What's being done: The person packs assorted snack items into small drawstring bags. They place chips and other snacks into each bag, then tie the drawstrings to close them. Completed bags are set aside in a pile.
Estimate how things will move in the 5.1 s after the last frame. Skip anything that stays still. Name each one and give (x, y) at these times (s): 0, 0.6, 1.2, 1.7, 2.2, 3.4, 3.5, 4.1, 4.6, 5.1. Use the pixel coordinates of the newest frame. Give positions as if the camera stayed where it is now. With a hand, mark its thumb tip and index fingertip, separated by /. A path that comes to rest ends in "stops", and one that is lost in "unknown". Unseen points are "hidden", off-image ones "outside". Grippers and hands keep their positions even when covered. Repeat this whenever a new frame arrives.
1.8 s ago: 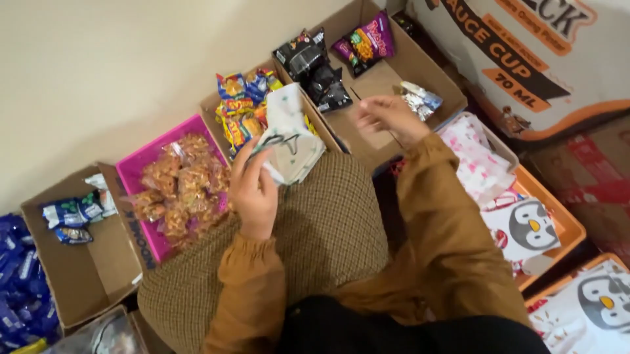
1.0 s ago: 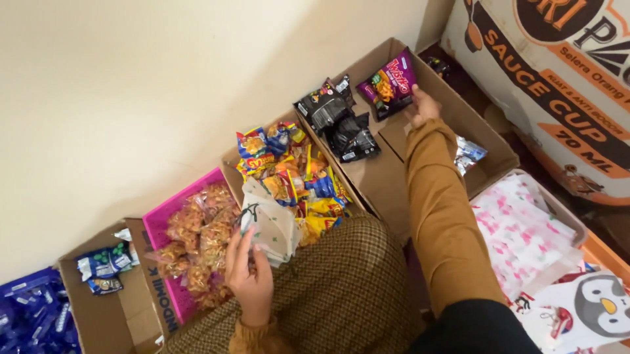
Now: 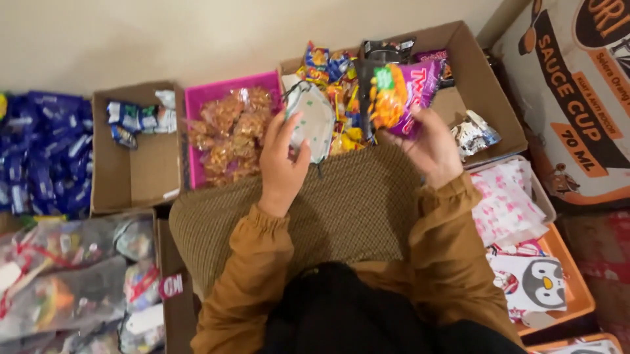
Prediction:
translucent drawstring bag with green print: (311, 122) (306, 148) (298, 137) (307, 143) (305, 144) (322, 131) (307, 130) (317, 153) (271, 164) (237, 150)
purple Twistko chip packet: (399, 96) (351, 227) (342, 193) (337, 193) (340, 193) (330, 192) (323, 190) (303, 190) (265, 177) (239, 147)
left hand: (304, 139)/(302, 114) (311, 192)/(305, 151) (324, 204)/(320, 151) (309, 197)/(305, 156) (298, 206)/(308, 170) (320, 184)/(322, 155) (322, 187)/(322, 154) (303, 188)/(301, 160) (249, 180)/(252, 148) (221, 164)/(213, 135)
right hand: (415, 108)/(401, 102) (385, 175)/(383, 171) (346, 164)/(351, 154) (348, 166)/(355, 160) (351, 169)/(357, 163) (330, 184)/(357, 159) (335, 183)/(348, 162) (313, 178)/(317, 169) (305, 164)/(301, 162) (337, 96)/(344, 95)

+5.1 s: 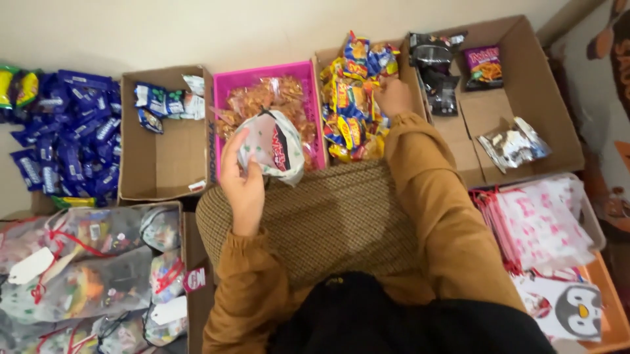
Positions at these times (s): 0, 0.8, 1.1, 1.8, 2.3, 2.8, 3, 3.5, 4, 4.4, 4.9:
translucent drawstring bag with green print: (271, 148) (273, 144) (274, 148) (329, 246) (289, 230) (272, 219) (330, 241) (317, 222) (290, 209) (263, 184) (274, 140)
purple Twistko chip packet: (279, 149) (279, 144) (273, 148) (325, 252) hidden hidden hidden hidden hidden hidden hidden
blue and yellow snack packet: (382, 61) (377, 56) (378, 89) (353, 308) (329, 281) (330, 244) (325, 297) (333, 283) (267, 247) (239, 201) (247, 148)
left hand: (253, 161)/(247, 131) (262, 156)/(250, 131) (264, 164)/(247, 130) (308, 248)/(331, 212) (316, 250)/(349, 216) (317, 239)/(343, 209) (302, 236)/(331, 210) (319, 253)/(355, 236) (259, 220)/(263, 202) (207, 199)/(209, 191) (207, 137)/(206, 136)
right hand: (372, 88)/(379, 88) (369, 65)/(384, 60) (395, 85)/(391, 90) (380, 240)/(359, 233) (343, 237)/(337, 231) (335, 243)/(328, 231) (331, 243)/(350, 223) (337, 238)/(339, 201) (300, 206)/(305, 182) (282, 171)/(286, 168) (282, 140)/(294, 139)

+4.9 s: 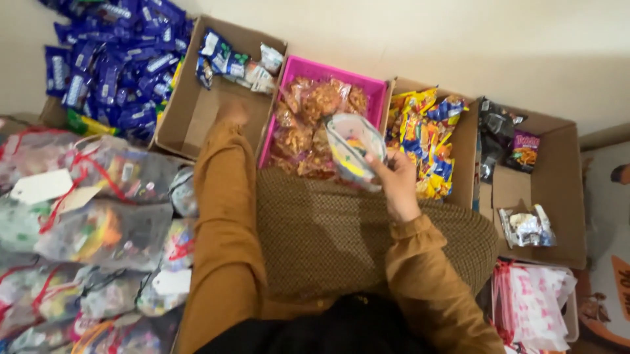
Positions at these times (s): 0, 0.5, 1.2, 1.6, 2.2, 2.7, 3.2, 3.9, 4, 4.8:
translucent drawstring bag with green print: (354, 150) (349, 156) (349, 157) (356, 191) (359, 221) (346, 232) (343, 233) (338, 224) (337, 224) (331, 219)
blue and yellow snack packet: (353, 155) (349, 161) (351, 161) (354, 199) (354, 234) (344, 243) (342, 247) hidden hidden hidden
small white and orange snack packet: (260, 79) (256, 77) (306, 103) (363, 195) (373, 275) (358, 263) (348, 263) (341, 253) (342, 250) (324, 235)
left hand: (249, 111)/(248, 109) (272, 85)/(265, 81) (311, 130)/(287, 95) (341, 189)/(344, 163) (340, 246)/(357, 236) (330, 239)/(341, 230) (330, 254)/(330, 235) (333, 249)/(334, 234) (333, 246)/(334, 228) (329, 241)/(324, 224)
right hand: (365, 155)/(373, 157) (359, 159)/(365, 165) (371, 159)/(373, 163) (376, 176)/(383, 177) (383, 188)/(384, 191) (367, 193)/(370, 193) (359, 201)/(362, 200) (356, 198)/(358, 200) (354, 198)/(358, 199) (346, 185)/(346, 179)

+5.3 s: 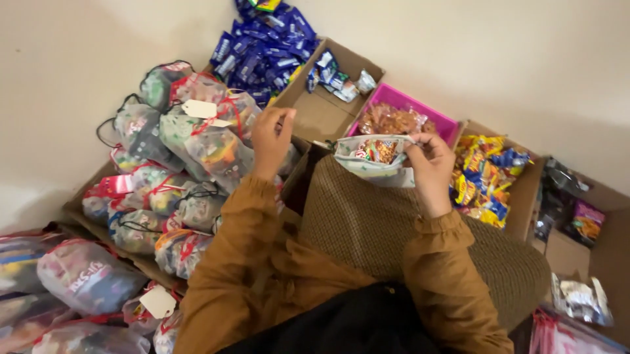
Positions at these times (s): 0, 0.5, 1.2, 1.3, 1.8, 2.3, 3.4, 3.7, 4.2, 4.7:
translucent drawstring bag with green print: (376, 162) (353, 140) (363, 142) (366, 143) (372, 140) (374, 139) (458, 217) (480, 237) (496, 250) (498, 254)
small white and orange snack packet: (376, 151) (351, 131) (362, 135) (363, 135) (370, 134) (372, 135) hidden hidden hidden hidden
blue Goriorio cookie packet: hidden hidden hidden hidden hidden hidden (458, 203) (478, 225) (494, 239) (504, 243)
left hand: (294, 112)/(292, 112) (274, 76)/(269, 75) (265, 99)/(264, 101) (271, 104)/(267, 105) (266, 95)/(261, 96) (261, 102)/(259, 103) (449, 209)/(451, 194) (472, 229)/(480, 217) (476, 238)/(494, 235) (492, 244)/(498, 244)
right hand: (404, 143)/(407, 137) (380, 120)/(382, 115) (393, 124)/(395, 120) (395, 126)/(397, 122) (403, 124)/(405, 120) (403, 125)/(405, 122) (493, 200)/(494, 198) (503, 223)/(503, 220) (530, 236)/(529, 235) (524, 240)/(525, 236)

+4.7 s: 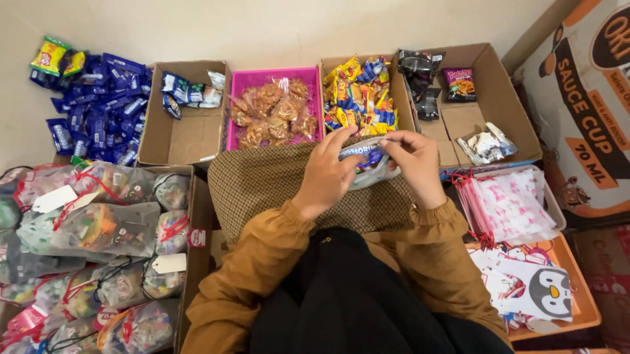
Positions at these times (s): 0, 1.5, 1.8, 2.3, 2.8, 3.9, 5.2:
translucent drawstring bag with green print: (369, 165) (388, 162) (387, 163) (414, 164) (457, 177) (460, 181) (309, 168)
small white and orange snack packet: hidden (378, 181) (380, 179) (408, 172) (453, 189) (459, 195) (309, 180)
blue Goriorio cookie packet: (364, 154) (385, 163) (381, 163) (413, 153) (461, 172) (466, 177) (310, 164)
round pink tag with string: hidden hidden hidden hidden hidden (496, 278) (366, 150)
left hand: (357, 161)/(360, 158) (374, 171)/(384, 150) (377, 168)/(382, 149) (401, 154)/(414, 142) (442, 168)/(448, 156) (448, 172)/(456, 159) (292, 171)/(301, 144)
right hand: (382, 140)/(382, 137) (408, 154)/(409, 147) (404, 163)/(407, 150) (440, 154)/(450, 141) (546, 243)/(550, 242) (505, 281)/(504, 280) (364, 133)/(362, 127)

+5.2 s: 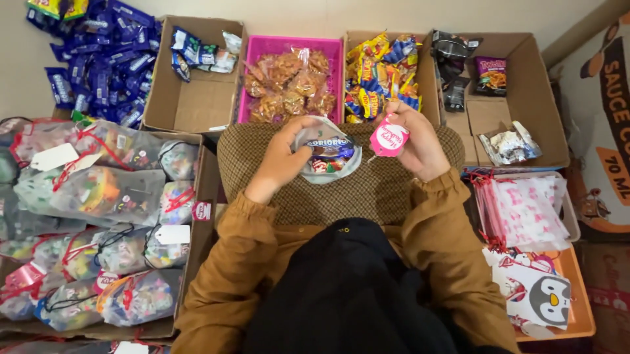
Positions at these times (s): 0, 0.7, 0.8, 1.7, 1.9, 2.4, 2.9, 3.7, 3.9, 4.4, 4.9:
translucent drawstring bag with green print: (328, 152) (326, 148) (327, 148) (332, 152) (319, 149) (323, 155) (327, 156) (321, 151) (316, 151) stops
small white and orange snack packet: (326, 165) (324, 151) (322, 143) hidden hidden hidden hidden hidden hidden hidden hidden
blue Goriorio cookie packet: (330, 148) (329, 138) (328, 132) (332, 134) hidden hidden hidden hidden hidden hidden hidden
round pink tag with string: (389, 139) (380, 151) (384, 148) (409, 147) (411, 146) (403, 94) (399, 112) (362, 148) (365, 145) (366, 141) (382, 137)
left hand: (309, 153)/(322, 125) (311, 137)/(307, 109) (307, 137)/(297, 106) (310, 121)/(307, 105) (387, 131)/(393, 114) (383, 129)/(392, 127) (366, 121)/(378, 112) (373, 123)/(374, 109) stops
right hand: (390, 120)/(388, 114) (355, 135)/(354, 128) (362, 128)/(363, 121) (380, 131)/(385, 124) (384, 126)/(388, 120) (397, 56)/(395, 60) (392, 79)/(392, 83) (367, 135)/(368, 120) (370, 131)/(369, 128) (362, 133)/(364, 116) (398, 112)/(393, 114)

